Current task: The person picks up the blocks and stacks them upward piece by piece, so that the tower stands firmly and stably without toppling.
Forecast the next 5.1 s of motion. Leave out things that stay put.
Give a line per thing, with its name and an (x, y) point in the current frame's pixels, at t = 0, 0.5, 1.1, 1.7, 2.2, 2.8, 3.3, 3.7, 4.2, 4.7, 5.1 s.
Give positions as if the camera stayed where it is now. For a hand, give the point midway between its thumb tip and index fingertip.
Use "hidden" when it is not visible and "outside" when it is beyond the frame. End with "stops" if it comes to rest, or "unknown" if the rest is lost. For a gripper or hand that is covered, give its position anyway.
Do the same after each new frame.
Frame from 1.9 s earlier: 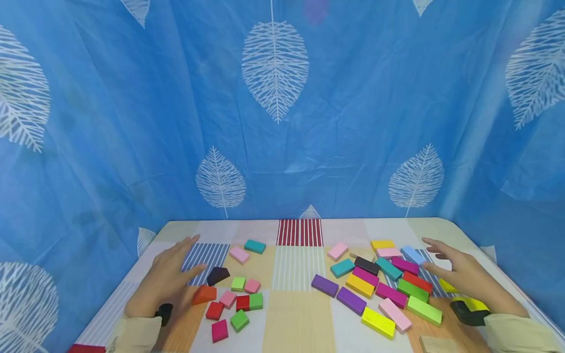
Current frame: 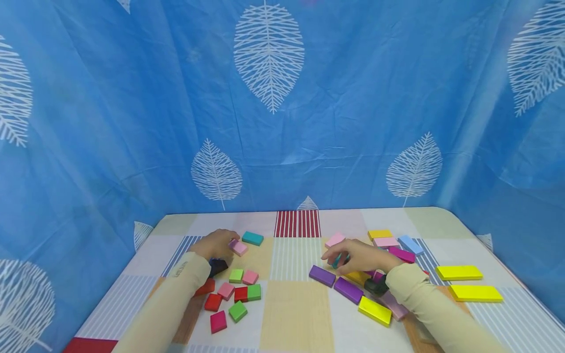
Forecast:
light pink block: (239, 247) (243, 253) (257, 254) (268, 257) (282, 277) (281, 291) stops
purple block: (322, 276) (320, 277) (314, 281) (310, 281) (302, 283) (294, 291) stops
teal block: (252, 237) (252, 237) (252, 237) (252, 237) (252, 237) (252, 237) (252, 237) (252, 237) (252, 237) (256, 238) (260, 249)
left hand: (237, 251) (237, 256) (255, 259) (270, 262) (283, 281) (281, 296) (280, 289) (269, 257) (259, 239) (257, 241) (261, 243)
right hand: (331, 269) (321, 278) (318, 283) (315, 284) (307, 287) (300, 296) (300, 293) (322, 280) (348, 287) (346, 295) (345, 293)

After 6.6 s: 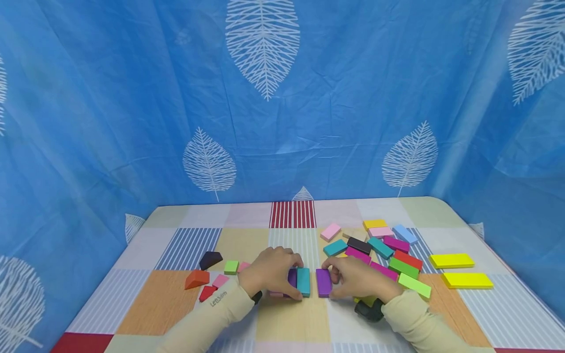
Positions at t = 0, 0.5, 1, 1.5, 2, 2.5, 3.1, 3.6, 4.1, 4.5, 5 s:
teal block: (335, 247) (335, 247) (335, 247) (335, 247) (326, 251) (309, 256) (291, 261) (284, 263) stops
left hand: (302, 286) (302, 287) (300, 277) (279, 269) (274, 283) (273, 285) (273, 285) (273, 285) (272, 284) (273, 275) (274, 276)
right hand: (328, 287) (319, 285) (326, 275) (337, 252) (336, 253) (322, 260) (304, 263) (297, 265) (303, 260) (332, 257) (361, 269)

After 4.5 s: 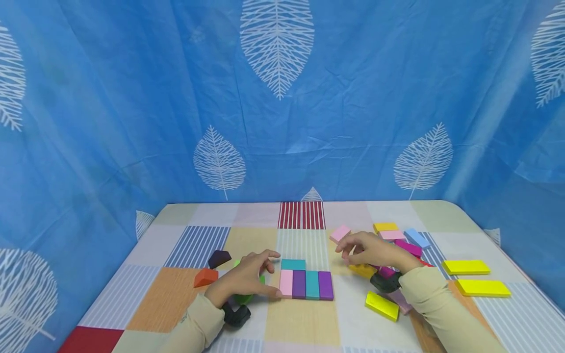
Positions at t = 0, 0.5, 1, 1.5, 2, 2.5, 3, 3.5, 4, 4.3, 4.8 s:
orange-yellow block: (362, 270) (362, 270) (362, 268) (350, 271) (332, 263) (321, 262) stops
right hand: (343, 259) (373, 272) (375, 278) (362, 277) (344, 265) (333, 265) (329, 268) (331, 261) (346, 230) (348, 230) (348, 236)

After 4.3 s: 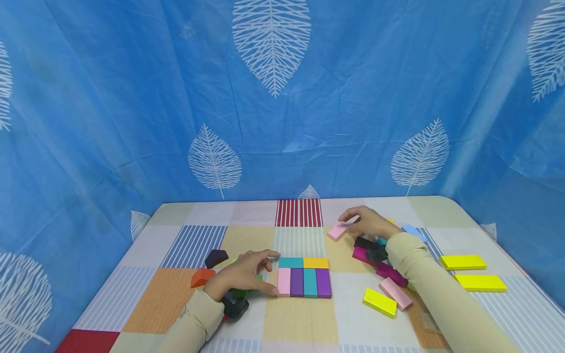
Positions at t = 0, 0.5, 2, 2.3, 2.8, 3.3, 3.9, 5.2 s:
light pink block: (337, 230) (337, 232) (322, 280) (316, 306) (300, 309) (292, 303) stops
right hand: (346, 228) (346, 234) (330, 283) (325, 307) (311, 315) (305, 310) (306, 309) (384, 309)

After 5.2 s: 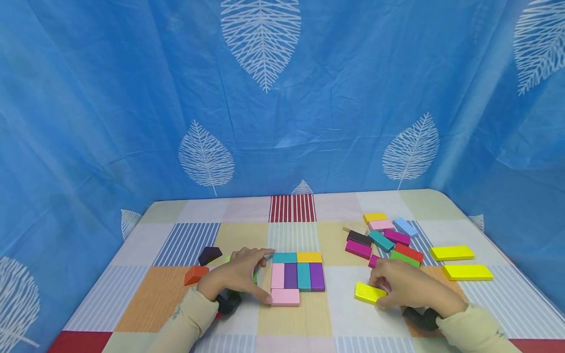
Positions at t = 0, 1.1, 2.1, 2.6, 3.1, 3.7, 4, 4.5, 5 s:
yellow block: (370, 294) (317, 300) stops
magenta block: (358, 249) (358, 249) (358, 249) (356, 249) (345, 251) (338, 252) (320, 260) (298, 272) (286, 276)
right hand: (376, 301) (330, 307) (350, 264) (369, 253) (354, 258) (342, 257) (324, 263) (302, 274) (291, 280)

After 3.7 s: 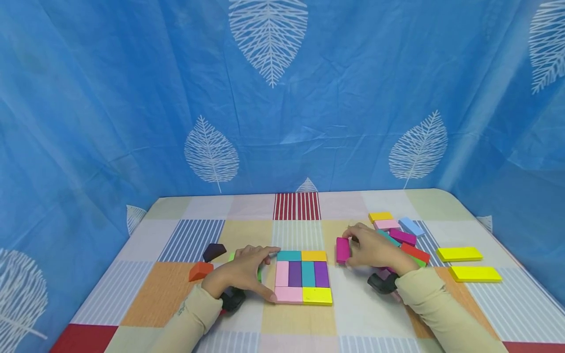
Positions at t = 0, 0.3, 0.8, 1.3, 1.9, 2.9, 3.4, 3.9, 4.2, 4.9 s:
magenta block: (343, 250) (324, 257) (302, 269) (290, 273) stops
magenta block: (388, 272) (388, 272) (388, 272) (388, 272) (388, 272) (388, 272) (388, 272) (386, 261) (382, 255) (336, 266)
right hand: (346, 256) (328, 260) (306, 271) (294, 277) (306, 268) (388, 251) (393, 269) (388, 266) (383, 259) (339, 269)

